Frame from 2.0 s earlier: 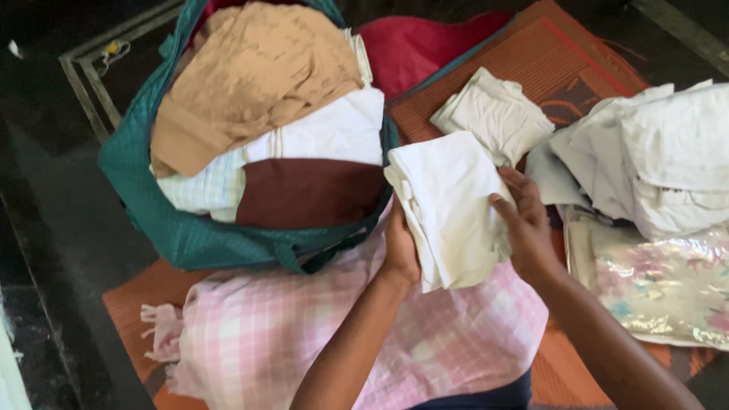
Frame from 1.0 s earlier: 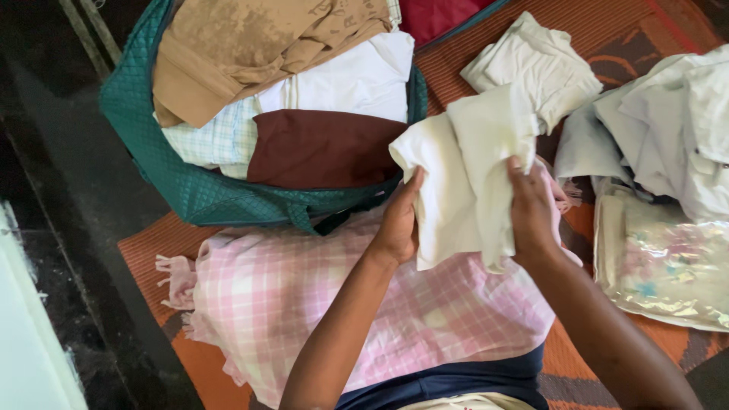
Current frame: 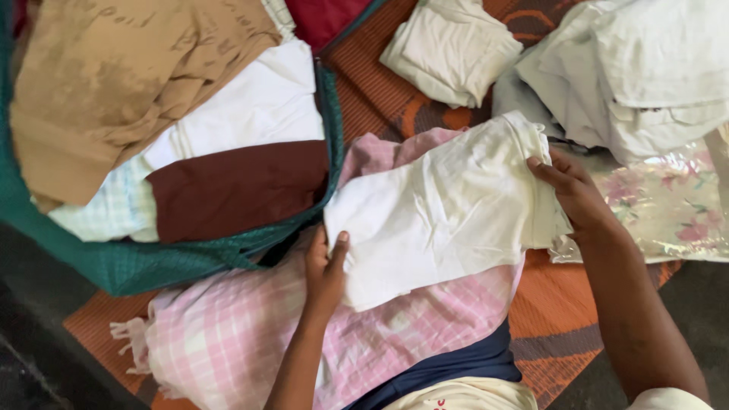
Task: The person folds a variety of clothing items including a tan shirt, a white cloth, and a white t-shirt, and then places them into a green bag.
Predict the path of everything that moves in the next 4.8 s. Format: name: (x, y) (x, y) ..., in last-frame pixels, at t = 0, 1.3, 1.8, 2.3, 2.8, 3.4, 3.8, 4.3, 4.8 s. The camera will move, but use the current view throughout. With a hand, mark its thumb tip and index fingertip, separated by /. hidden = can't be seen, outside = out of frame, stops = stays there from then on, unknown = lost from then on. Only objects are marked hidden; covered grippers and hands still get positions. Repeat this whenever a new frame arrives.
folded white cloth: (444, 216) (426, 210) (391, 213) (458, 205) (471, 208) (454, 209) (419, 219) (435, 215) (458, 173)
left hand: (345, 237)/(345, 223) (352, 203)/(379, 185) (350, 204)/(377, 186) (517, 265)/(501, 180) (444, 219)/(427, 174) (472, 202)/(450, 157) (466, 211)/(449, 164) (457, 228)/(444, 184) (378, 255)/(365, 212)
right hand: (532, 163)/(519, 152) (477, 149)/(453, 149) (450, 214)/(418, 217) (530, 162)/(484, 145) (518, 162)/(485, 145) (432, 184)/(417, 152) (467, 183)/(465, 167) (486, 181)/(456, 177) (504, 151)/(473, 129)

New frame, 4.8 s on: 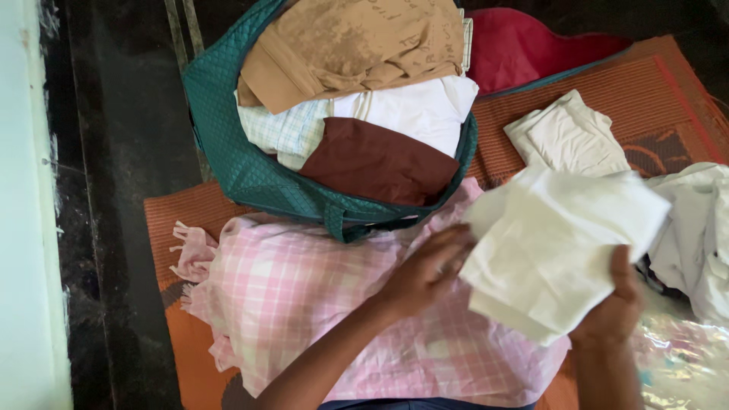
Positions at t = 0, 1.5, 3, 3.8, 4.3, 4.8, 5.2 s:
folded white cloth: (560, 248) (417, 150) (578, 99) (565, 100) (550, 108) (559, 95) (591, 97)
green quilted bag: (333, 108) (336, 100) (335, 86) stops
left hand: (469, 272)/(475, 234) (262, 136)/(241, 144) (311, 84)/(307, 57) (396, 52)/(396, 10) (401, 56)/(403, 14) (380, 114)/(382, 101) (360, 199)/(363, 175)
right hand: (620, 250)/(591, 220) (434, 135)/(432, 95) (623, 117)/(628, 85) (590, 102)/(589, 88) (571, 109)/(574, 94) (565, 109)/(571, 88) (594, 128)/(605, 100)

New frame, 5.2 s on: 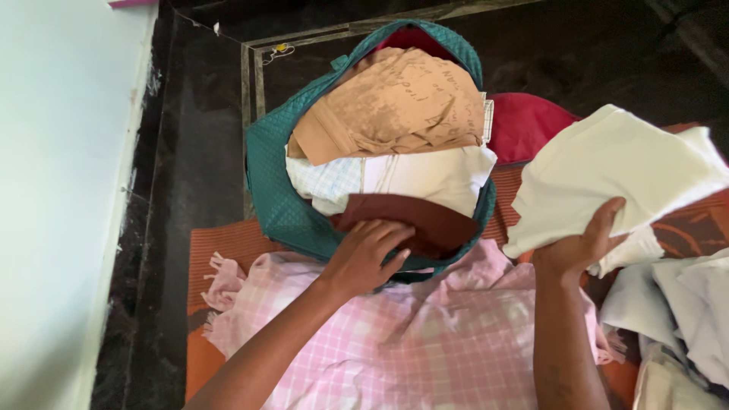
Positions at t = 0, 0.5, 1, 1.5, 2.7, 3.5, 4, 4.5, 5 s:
folded white cloth: (609, 177) (392, 182) (374, 185) (383, 185) (375, 186) (373, 188) (371, 194) (376, 187) (370, 202)
green quilted bag: (376, 157) (376, 157) (376, 157) (376, 157) (376, 157) (376, 157) (399, 161) (399, 149) (381, 152)
left hand: (406, 252)/(410, 231) (379, 249)/(386, 241) (345, 224)/(351, 202) (339, 230)/(345, 226) (360, 241)/(357, 229) (330, 196)/(333, 189) (317, 170)/(306, 175) (311, 160)/(305, 167) (373, 145)/(367, 120)
right hand: (614, 201)/(623, 179) (390, 220)/(378, 191) (365, 234)/(343, 197) (355, 229)/(328, 205) (377, 245)/(371, 234) (376, 261)/(372, 237) (333, 212)/(316, 179) (334, 203)/(317, 176) (370, 227)/(351, 182)

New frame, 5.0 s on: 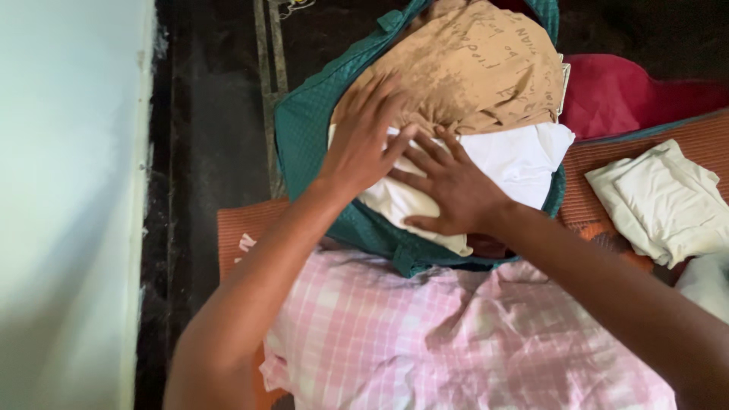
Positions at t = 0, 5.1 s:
folded white cloth: (404, 191) (375, 170)
green quilted bag: (421, 131) (405, 125)
left hand: (412, 124)/(406, 91) (476, 50)/(475, 56)
right hand: (404, 221)/(383, 167) (456, 185)/(455, 158)

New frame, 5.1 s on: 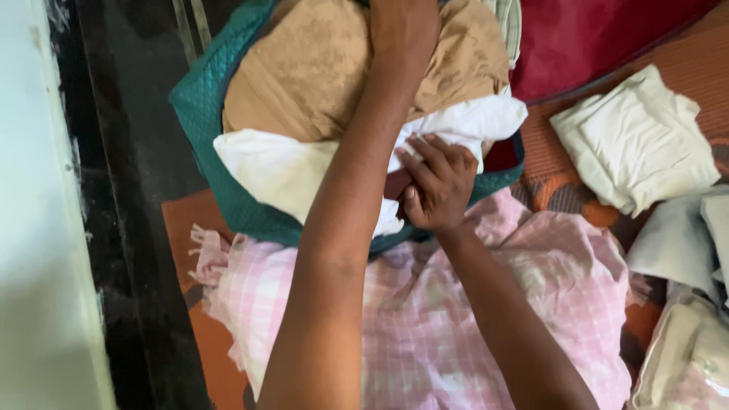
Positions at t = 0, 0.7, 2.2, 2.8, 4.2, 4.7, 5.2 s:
white folded garment: (636, 139) (636, 139) (636, 139) (636, 139) (643, 163) (635, 160) (647, 142)
green quilted bag: (347, 114) (360, 140) (371, 145) (348, 95) stops
left hand: (423, 1)/(424, 9) (434, 18)/(434, 22) (451, 36)/outside (403, 61)/(375, 5) (577, 175)/(583, 145) (590, 178)/(590, 142) (490, 134)/(559, 133)
right hand: (404, 186)/(403, 152) (415, 198)/(413, 163) (421, 207)/(420, 171) (492, 151)/(518, 112) (590, 176)/(627, 147) (657, 151)/(656, 146) outside

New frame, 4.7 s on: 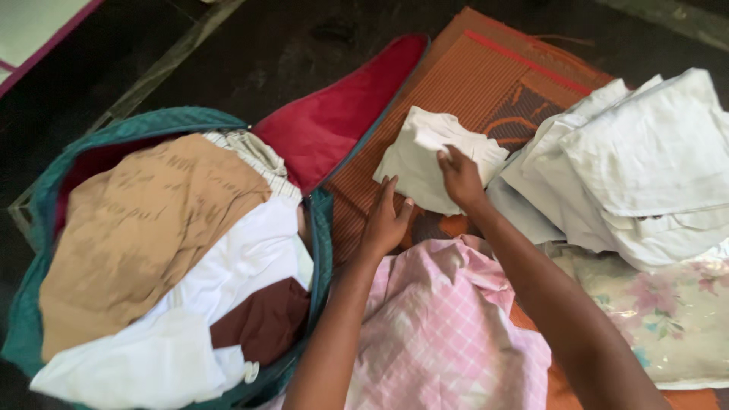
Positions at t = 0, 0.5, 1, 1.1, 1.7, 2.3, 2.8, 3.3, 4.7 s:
white folded garment: (435, 165) (363, 193) (239, 266) (232, 253) (341, 207) (311, 223) (334, 224) (347, 218) (356, 205)
left hand: (411, 200)/(394, 174) (264, 249)/(327, 207) (206, 265)/(213, 243) (216, 244)/(203, 224) (338, 221)/(303, 188) (170, 215)/(206, 187) (321, 215)/(307, 172) (308, 224)/(304, 196) (272, 211)/(304, 187)
right hand: (440, 154)/(443, 147) (406, 161)/(372, 151) (330, 202)/(317, 185) (336, 198)/(321, 177) (373, 197)/(348, 183) (378, 195)/(349, 188) (381, 194)/(342, 174) (386, 187)/(340, 171) (387, 186)/(362, 175)

